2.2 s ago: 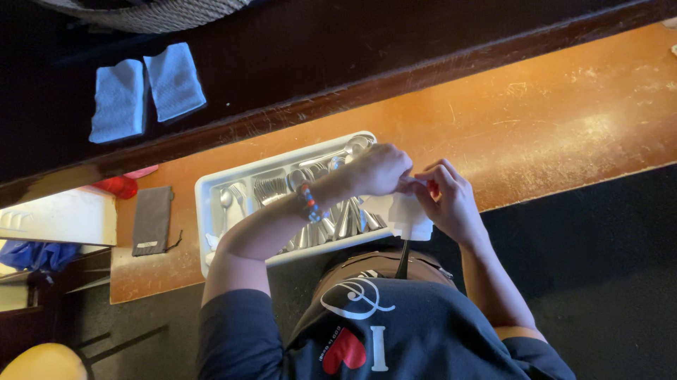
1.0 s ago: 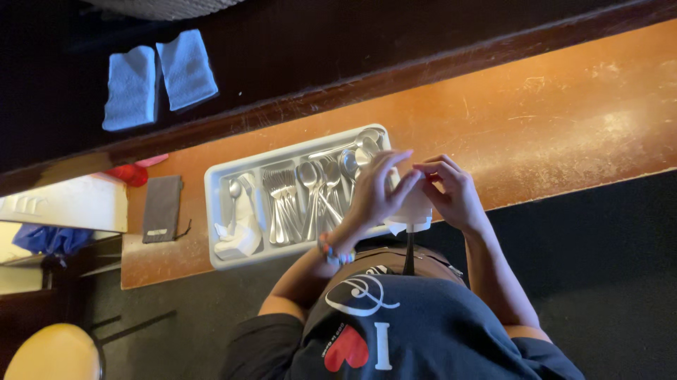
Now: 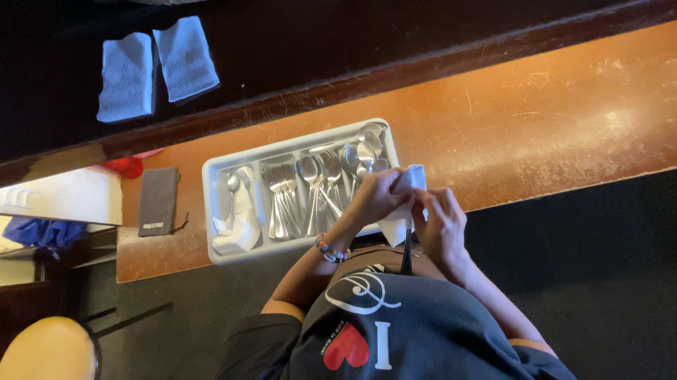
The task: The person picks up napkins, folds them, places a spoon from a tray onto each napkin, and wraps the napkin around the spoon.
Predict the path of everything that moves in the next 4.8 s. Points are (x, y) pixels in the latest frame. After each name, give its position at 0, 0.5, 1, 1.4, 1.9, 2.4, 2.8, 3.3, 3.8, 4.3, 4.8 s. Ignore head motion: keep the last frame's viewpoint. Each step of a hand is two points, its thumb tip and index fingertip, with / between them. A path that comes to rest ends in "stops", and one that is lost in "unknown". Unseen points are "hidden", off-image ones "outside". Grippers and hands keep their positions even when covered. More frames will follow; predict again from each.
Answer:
spoon wrapped in white napkin: (405, 203) (406, 201) (395, 170) (379, 157) (368, 151) (367, 153) (343, 167) (328, 173) (308, 175) (300, 190) (262, 198)
left hand: (413, 193)/(409, 182) (412, 191)/(413, 186) (399, 154)/(395, 149) (384, 145)/(382, 138) (370, 143)/(370, 133) (368, 148)/(373, 140) (338, 147)/(336, 146) (347, 159)/(337, 159) (332, 170)/(325, 167) (323, 198)/(317, 196) (293, 190)/(281, 196)
right hand: (417, 201)/(418, 189) (420, 190)/(428, 185) (403, 162)/(413, 163) (380, 172)/(381, 163) (384, 173)/(376, 151) (383, 151)/(380, 155) (369, 200)/(370, 204) (364, 213)/(366, 214) (358, 221)/(361, 224) (355, 234)/(354, 247) (320, 238)/(323, 238)

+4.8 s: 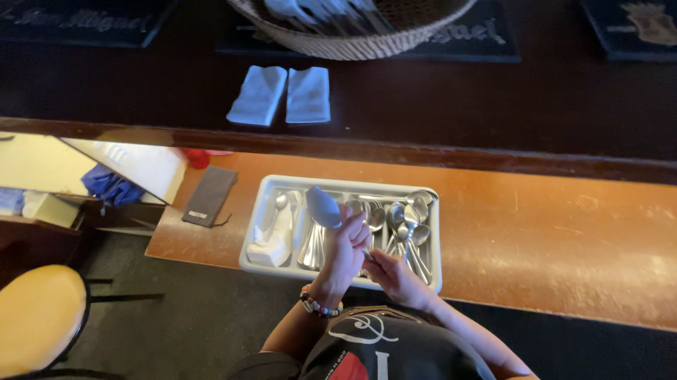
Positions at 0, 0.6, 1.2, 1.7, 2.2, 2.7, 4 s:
spoon wrapped in white napkin: (329, 214) (268, 174) (261, 127) (243, 69) outside outside hidden
thin stack of white paper napkins: (308, 95) (308, 95) (308, 95) (308, 95) (308, 95) (308, 95) (318, 108)
left hand: (362, 217)/(348, 219) (299, 179)/(293, 169) (299, 118)/(282, 121) (277, 56)/(268, 60) (281, 81)/(276, 71) (277, 53)/(274, 42) (359, 207)/(360, 207)
right hand: (367, 268)/(369, 269) (325, 217)/(324, 225) (314, 170)/(320, 169) (304, 112)/(307, 99) (338, 6)/(343, 2) (334, 4)/outside (322, 140)/(321, 125)

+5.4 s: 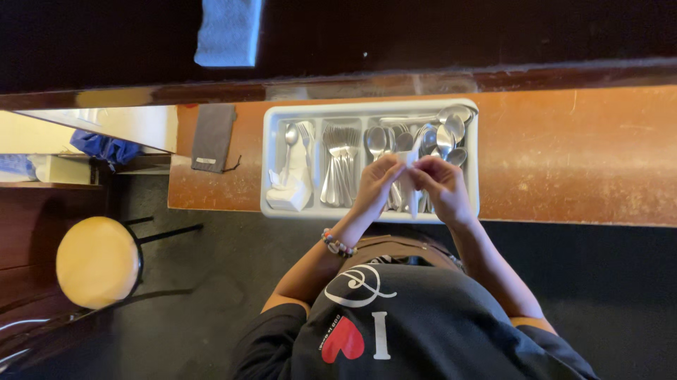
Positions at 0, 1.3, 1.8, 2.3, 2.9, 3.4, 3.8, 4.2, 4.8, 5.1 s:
thin stack of white paper napkins: (409, 174) (429, 183) (458, 178) (443, 184) (439, 192) (437, 193) (440, 194) (444, 186) (434, 184) (437, 178)
white cutlery tray: (369, 161) (376, 162) (337, 147) stops
left hand: (400, 165)/(410, 162) (436, 172)/(434, 146) (421, 154)/(455, 142) (417, 164)/(433, 152) (415, 166)/(433, 156) (417, 168)/(431, 161) (424, 169)/(434, 159) (429, 181)/(425, 170) (443, 180)/(432, 164) (421, 174)/(412, 163)
right hand: (413, 172)/(411, 173) (451, 187)/(461, 170) (449, 187)/(456, 184) (441, 192)/(446, 189) (441, 194)/(440, 194) (439, 194)/(439, 192) (443, 190)/(442, 193) (471, 182)/(468, 185) (449, 179)/(445, 182) (464, 171)/(463, 173)

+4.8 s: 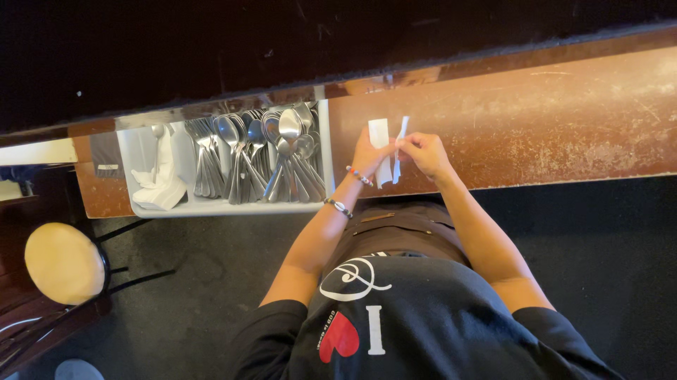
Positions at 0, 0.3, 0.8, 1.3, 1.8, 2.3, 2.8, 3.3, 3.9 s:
thin stack of white paper napkins: (385, 151) (389, 142) (396, 135) (393, 142) (399, 154) (405, 143) stops
left hand: (396, 144)/(383, 128) (375, 140)/(365, 130) (362, 126)/(360, 119) (349, 134)/(380, 116) (392, 158)/(390, 138) (383, 139)/(379, 135) (368, 146)/(364, 149) (379, 151)/(375, 153) (385, 146)/(392, 141)
right hand: (400, 142)/(398, 146) (416, 129)/(416, 131) (402, 147)/(405, 130) (385, 159)/(386, 156) (412, 148)/(409, 147) (429, 132)/(434, 134) (431, 130)/(438, 133) (412, 137)/(432, 118) (403, 146)/(397, 149)

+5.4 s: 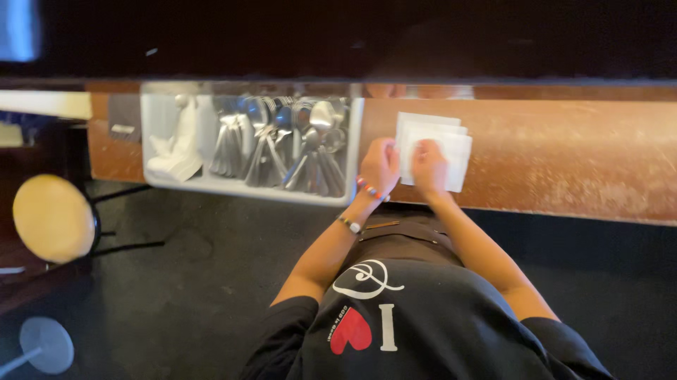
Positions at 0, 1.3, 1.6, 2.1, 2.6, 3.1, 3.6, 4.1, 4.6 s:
thin stack of white paper napkins: (436, 153) (431, 183) stops
metal spoon: hidden (366, 181) (358, 162) (389, 160) (367, 167) (366, 164) (365, 162) (361, 163) (361, 166)
metal fork: hidden (244, 153) (334, 175) (366, 169) (193, 134) (209, 127) stops
metal fork: hidden hidden hidden hidden hidden hidden hidden (279, 124) (265, 143)
left hand: (395, 150)/(391, 141) (251, 143)/(247, 139) (347, 170)/(341, 155) (368, 154)/(370, 147) (206, 140)/(199, 131) (282, 132)/(276, 134) (260, 128)/(263, 128) (281, 135)/(280, 137) (276, 153)/(273, 149)
right hand: (415, 150)/(422, 144) (360, 189)/(356, 185) (366, 169)/(359, 165) (391, 169)/(385, 167) (371, 176)/(366, 170) (368, 172)/(365, 168) (366, 170)/(363, 167) (363, 172)/(360, 167) (362, 178)/(358, 165)

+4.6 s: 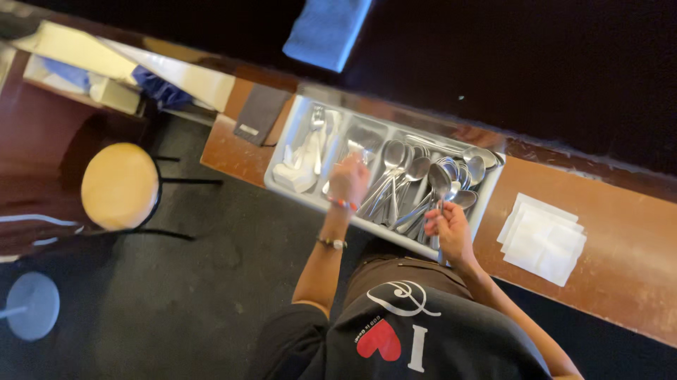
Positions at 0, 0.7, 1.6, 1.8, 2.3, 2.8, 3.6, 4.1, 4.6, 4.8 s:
thin stack of white paper napkins: (542, 240) (542, 240) (542, 240) (540, 219) (550, 220) (542, 215) outside outside outside outside
metal spoon: (440, 202) (468, 229) (500, 229) (497, 226) (492, 230) (491, 229) (508, 237) (505, 244) (512, 250) (510, 248)
metal fork: (357, 156) (466, 223) (496, 223) (493, 219) (488, 224) (494, 228) (508, 237) (505, 244) (512, 250) (510, 248)
left hand: (363, 167)/(362, 164) (467, 209)/(480, 193) (467, 193)/(469, 164) (467, 192)/(475, 170) (479, 204)/(477, 203) (478, 198)/(478, 193) (523, 202)/(522, 192) (523, 208)/(527, 201) (527, 214)/(531, 210) (528, 210)/(531, 205)
right hand: (437, 213)/(437, 200) (465, 242)/(463, 222) (500, 236)/(495, 223) (497, 232)/(493, 224) (492, 232)/(488, 224) (491, 236)/(487, 226) (507, 235)/(506, 238) (548, 227)/(599, 216) (632, 253)/(562, 227) (557, 237)/(559, 212)

